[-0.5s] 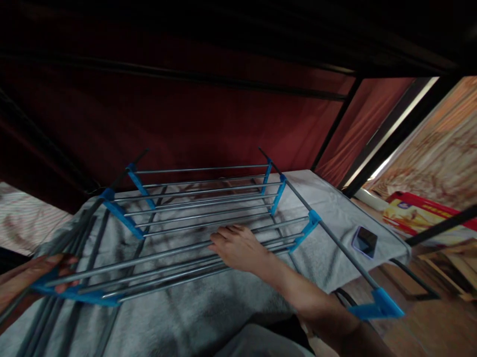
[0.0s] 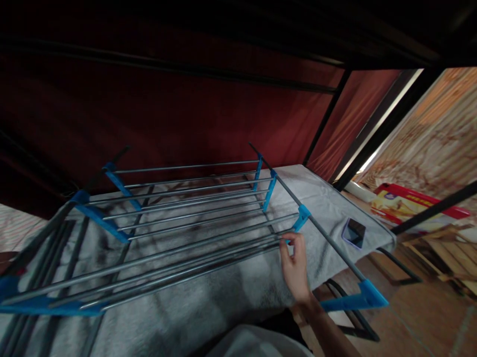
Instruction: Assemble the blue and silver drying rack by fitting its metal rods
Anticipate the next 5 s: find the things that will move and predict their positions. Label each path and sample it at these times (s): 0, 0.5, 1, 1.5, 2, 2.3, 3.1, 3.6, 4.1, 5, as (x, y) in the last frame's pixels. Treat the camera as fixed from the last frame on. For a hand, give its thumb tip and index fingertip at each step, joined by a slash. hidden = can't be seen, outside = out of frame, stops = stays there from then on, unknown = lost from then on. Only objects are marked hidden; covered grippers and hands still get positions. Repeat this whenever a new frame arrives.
blue and silver drying rack: (198, 228) (203, 227) (204, 223) (203, 221) (206, 220) (206, 222) (204, 221) (205, 220) (205, 221) (204, 226)
silver metal rod: (190, 248) (190, 248) (191, 243) (194, 243) (197, 239) (198, 240) (198, 241) (200, 241) (199, 241) (188, 247)
right hand: (286, 243)/(283, 239) (296, 220)/(293, 219) (295, 216)/(292, 211) (294, 215)/(292, 210) (294, 214)/(291, 210) (293, 214)/(290, 211) (292, 216)/(288, 214) (292, 216)/(288, 215) (291, 217)/(287, 215) (292, 218)/(290, 221)

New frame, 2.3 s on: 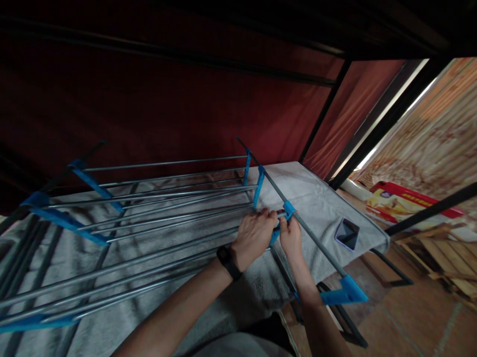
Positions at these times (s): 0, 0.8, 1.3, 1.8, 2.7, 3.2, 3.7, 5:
blue and silver drying rack: (186, 226) (185, 225) (186, 224) (186, 225) (186, 230) (187, 243) (183, 237) (183, 223)
silver metal rod: (179, 245) (179, 246) (180, 246) (178, 247) (166, 254) (185, 251) (179, 251) (173, 260)
left hand: (273, 222)/(274, 219) (271, 224)/(275, 217) (271, 222)/(275, 218) (271, 224)/(275, 220) (277, 224)/(276, 224) (249, 233)/(246, 231) (251, 237)/(243, 237) (219, 193)/(229, 192)
right hand: (282, 217)/(280, 212) (281, 218)/(278, 216) (281, 219)/(277, 217) (280, 219)/(276, 217) (281, 221)/(280, 224) (281, 222)/(280, 214) (280, 222)/(279, 214) (275, 172)/(276, 169)

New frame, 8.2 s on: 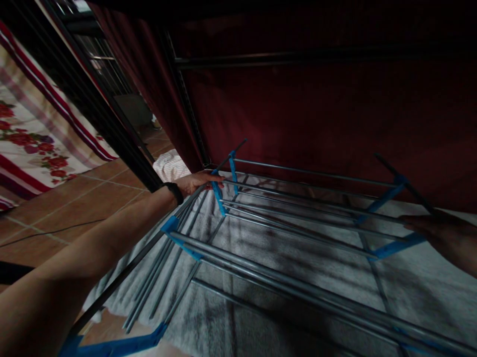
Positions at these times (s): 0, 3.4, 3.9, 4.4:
blue and silver drying rack: (283, 243) (282, 246) (281, 245) (283, 232)
right hand: (422, 232)/(398, 224) (417, 230)/(400, 224) (415, 233)/(397, 228) (407, 221)/(399, 218)

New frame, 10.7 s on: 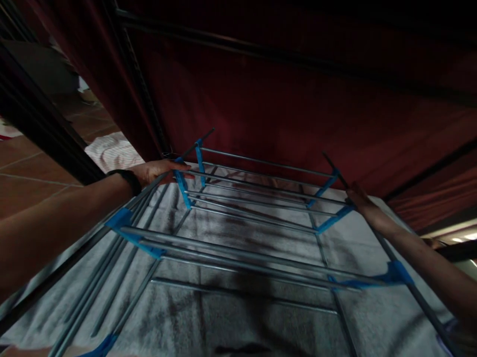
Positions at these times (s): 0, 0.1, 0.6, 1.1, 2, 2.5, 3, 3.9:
left hand: (190, 172)/(192, 172) (191, 172)/(193, 173) (192, 173)/(194, 176) (196, 173)/(197, 172) (196, 174)/(196, 171) (195, 175)/(197, 168) (195, 174)/(193, 170) (193, 163)/(192, 169)

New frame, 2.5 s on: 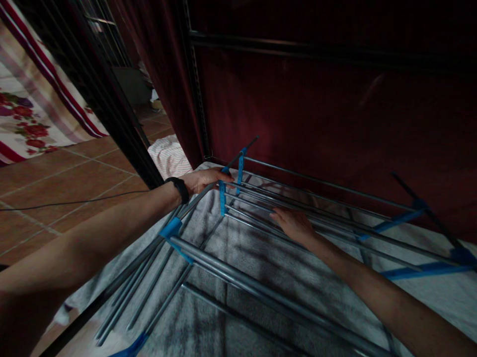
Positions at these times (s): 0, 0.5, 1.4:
left hand: (237, 184)/(239, 177) (237, 183)/(235, 178) (237, 171)/(234, 177)
right hand: (272, 215)/(273, 218) (282, 225)/(267, 214) (296, 209)/(277, 196)

